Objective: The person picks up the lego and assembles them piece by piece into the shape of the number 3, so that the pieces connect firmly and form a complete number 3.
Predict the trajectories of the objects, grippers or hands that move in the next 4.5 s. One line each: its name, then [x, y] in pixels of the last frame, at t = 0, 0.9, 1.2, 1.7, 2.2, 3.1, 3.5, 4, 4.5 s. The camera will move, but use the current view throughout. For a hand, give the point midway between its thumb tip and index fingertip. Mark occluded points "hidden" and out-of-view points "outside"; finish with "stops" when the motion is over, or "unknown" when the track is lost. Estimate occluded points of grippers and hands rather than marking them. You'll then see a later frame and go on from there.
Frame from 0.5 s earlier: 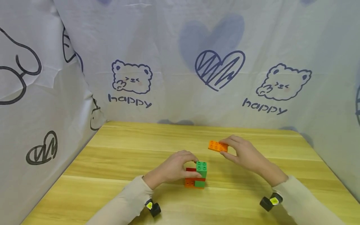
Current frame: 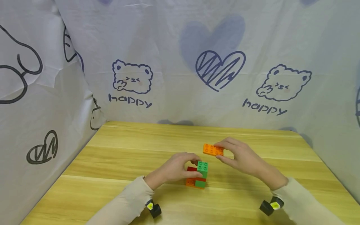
flat orange lego plate: [213, 150] [203, 162] [201, 163] [200, 164] stops
left hand: [200, 166] [199, 167] [199, 166] [199, 167] [199, 167] [199, 162] [198, 163] [197, 164] [194, 162]
right hand: [212, 150] [203, 161] [202, 161] stops

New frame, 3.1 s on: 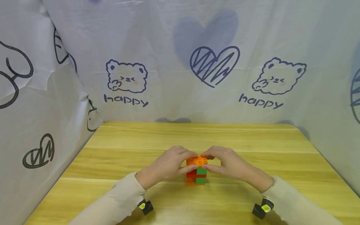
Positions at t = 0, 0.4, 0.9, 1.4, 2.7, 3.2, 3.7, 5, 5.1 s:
flat orange lego plate: [197, 161] [196, 161] [196, 162] [196, 162] [196, 162] [196, 158] [196, 154] [199, 148] [199, 149]
green, red and orange lego stack: [196, 176] [196, 176] [196, 176] [196, 176] [196, 176] [196, 174] [197, 172] [200, 166] [200, 166]
left hand: [196, 159] [195, 161] [195, 161] [191, 159] [186, 171] [187, 167] [188, 166] [192, 162] [192, 162]
right hand: [199, 160] [199, 160] [199, 161] [199, 161] [200, 167] [201, 164] [202, 158] [204, 153] [204, 153]

